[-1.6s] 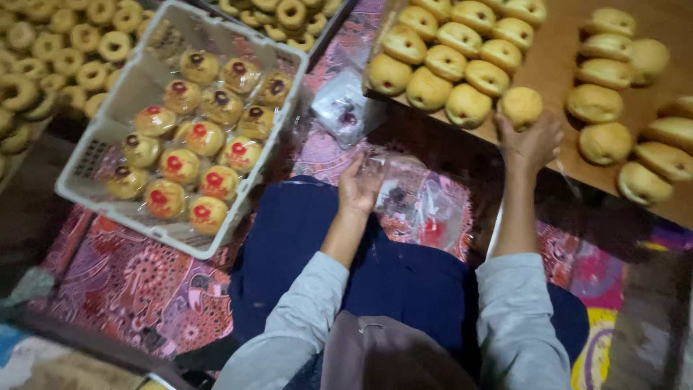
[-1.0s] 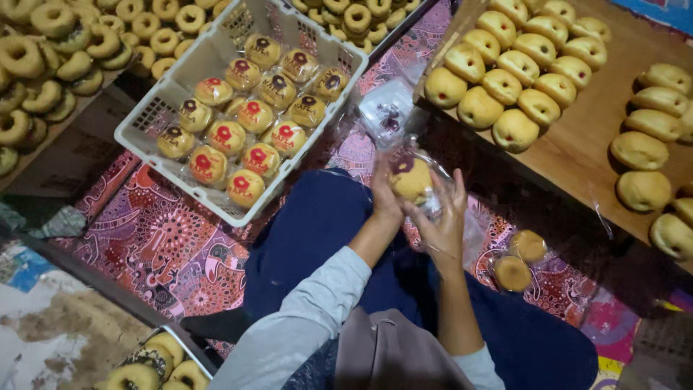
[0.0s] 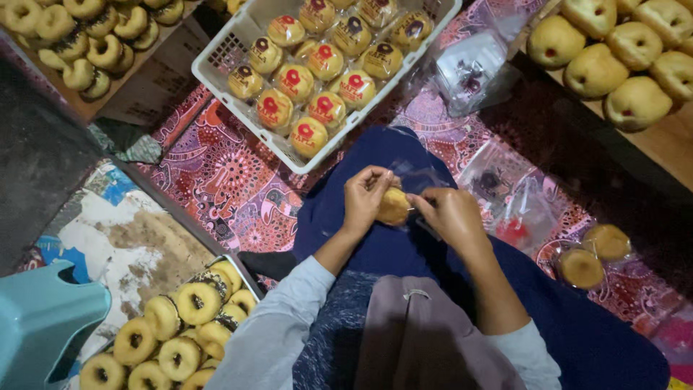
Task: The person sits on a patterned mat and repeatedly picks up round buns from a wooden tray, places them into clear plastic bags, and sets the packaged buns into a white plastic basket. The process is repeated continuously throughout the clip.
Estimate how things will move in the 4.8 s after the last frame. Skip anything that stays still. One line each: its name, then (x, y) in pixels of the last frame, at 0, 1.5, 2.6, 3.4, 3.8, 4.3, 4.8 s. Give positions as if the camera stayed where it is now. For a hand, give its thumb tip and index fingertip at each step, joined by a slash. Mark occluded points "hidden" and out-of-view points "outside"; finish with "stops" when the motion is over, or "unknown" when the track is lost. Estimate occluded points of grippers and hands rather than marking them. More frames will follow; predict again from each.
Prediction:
round golden bun: (392, 206) (420, 181) (640, 281) stops
clear plastic bag with logo: (398, 202) (421, 180) (643, 283) stops
clear plastic bag with logo: hidden hidden (506, 180) (498, 189) (496, 188) (502, 178) (520, 173)
left hand: (390, 174)/(394, 175) (387, 168)/(388, 181) (487, 158)/(494, 154) (482, 173)/(489, 166) (492, 168)/(495, 162) (495, 163)/(497, 158) (503, 148)/(505, 142)
right hand: (414, 196)/(422, 195) (442, 182)/(444, 189) (546, 180)/(551, 173) (537, 187)/(538, 181) (509, 179)/(517, 174) (525, 166)/(534, 150) (541, 175)/(549, 161)

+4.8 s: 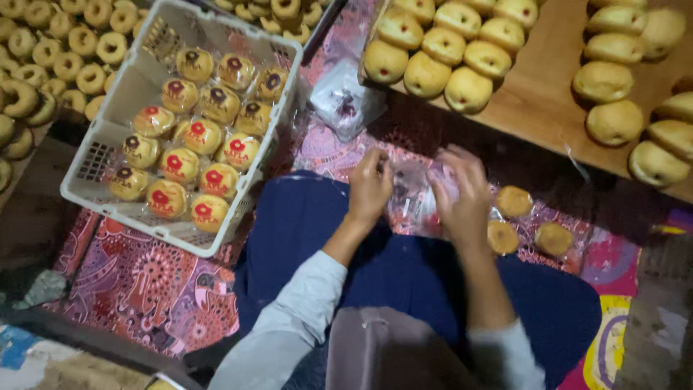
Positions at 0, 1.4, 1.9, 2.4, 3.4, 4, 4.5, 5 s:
round golden bun: (427, 75) (427, 75) (427, 75) (427, 75) (375, 167) (397, 178) (387, 157) (341, 213)
clear plastic bag with logo: (412, 186) (402, 146) (371, 149) (363, 140) (364, 150) (393, 163) (388, 151) (347, 208)
left hand: (391, 166)/(391, 160) (369, 115)/(389, 116) (349, 124)/(362, 121) (341, 126)/(353, 123) (337, 135)/(356, 123) (366, 138)/(364, 140) (400, 202)/(381, 180) (336, 204)/(343, 198)
right hand: (427, 184)/(428, 171) (569, 147)/(581, 141) (488, 156)/(495, 143) (433, 79)/(493, 62) (367, 187)/(397, 149) (388, 191)/(416, 157) (390, 174)/(408, 142) (364, 205)/(364, 191)

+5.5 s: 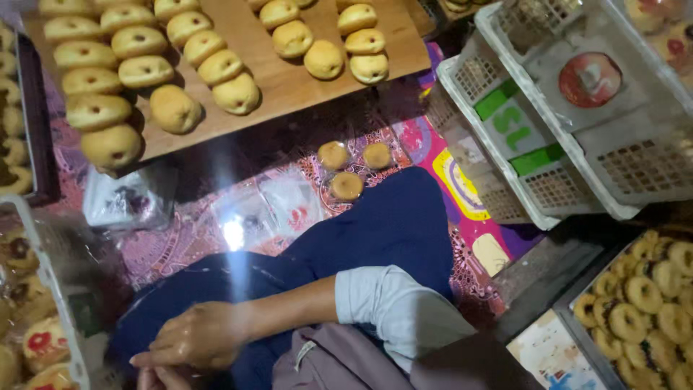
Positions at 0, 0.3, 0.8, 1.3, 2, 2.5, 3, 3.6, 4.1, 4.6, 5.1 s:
round golden bun: (187, 344) (193, 357) (198, 343) (191, 304) (346, 197) stops
round golden bun: (174, 108) (174, 108) (174, 108) (174, 108) (174, 108) (174, 108) (174, 108) (174, 108) (174, 108) (174, 108) (165, 122)
clear plastic bag with logo: (182, 338) (186, 350) (192, 338) (193, 302) (344, 198) stops
clear plastic bag with logo: hidden hidden (216, 237) (216, 237) (216, 237) (218, 228) (219, 231) (215, 223) (184, 232) (103, 228) (81, 233)
left hand: (161, 350)/(146, 342) (150, 372)/(156, 362) (144, 360)/(169, 340) (173, 323)/(177, 330) (229, 218)/(226, 211) (237, 215)/(226, 211) (221, 225)/(218, 219) (229, 234)/(222, 228) (210, 227)/(182, 216) (173, 230)/(144, 221) (101, 232)/(111, 216)
right hand: (190, 361)/(146, 359) (203, 288)/(200, 283) (198, 307)/(188, 317) (226, 276)/(230, 275) (256, 191)/(256, 180) (249, 201)/(251, 198) (248, 208)/(250, 190) (247, 207)/(245, 196) (227, 217)/(224, 212) (193, 235)/(175, 220) (176, 143)/(189, 116)

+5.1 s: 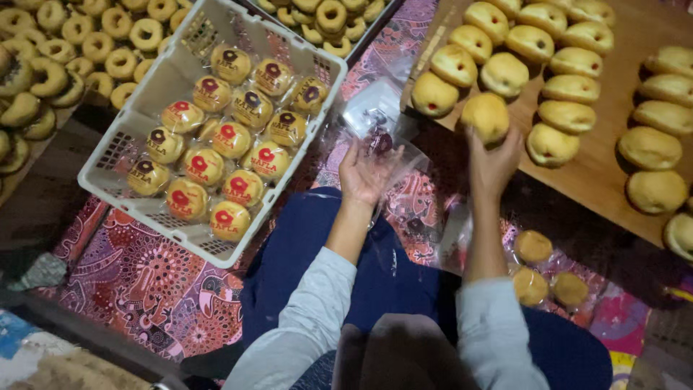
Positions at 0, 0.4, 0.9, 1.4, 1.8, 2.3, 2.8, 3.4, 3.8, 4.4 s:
round golden bun: (485, 117) (394, 186) (374, 220) (319, 287) (324, 295) (332, 259) (326, 268) (329, 260) (364, 260) (389, 215)
clear plastic bag with logo: (384, 157) (397, 188) (365, 253) (296, 309) (291, 330) (307, 288) (314, 292) (315, 291) (357, 283) (410, 219)
left hand: (355, 143)/(368, 137) (385, 186)/(394, 171) (395, 272)/(388, 240) (309, 248)/(313, 243) (319, 253)/(322, 248) (309, 263)/(312, 256) (303, 247)/(315, 246) (300, 264)/(300, 271) (343, 265)/(336, 262) (401, 216)/(398, 218)
right hand: (467, 134)/(500, 124) (391, 206)/(419, 177) (387, 223)/(389, 195) (332, 264)/(340, 263) (319, 265)/(310, 247) (352, 286)/(353, 246) (349, 250)/(335, 243) (359, 258)/(361, 265) (371, 256)/(373, 242) (448, 240)/(449, 233)

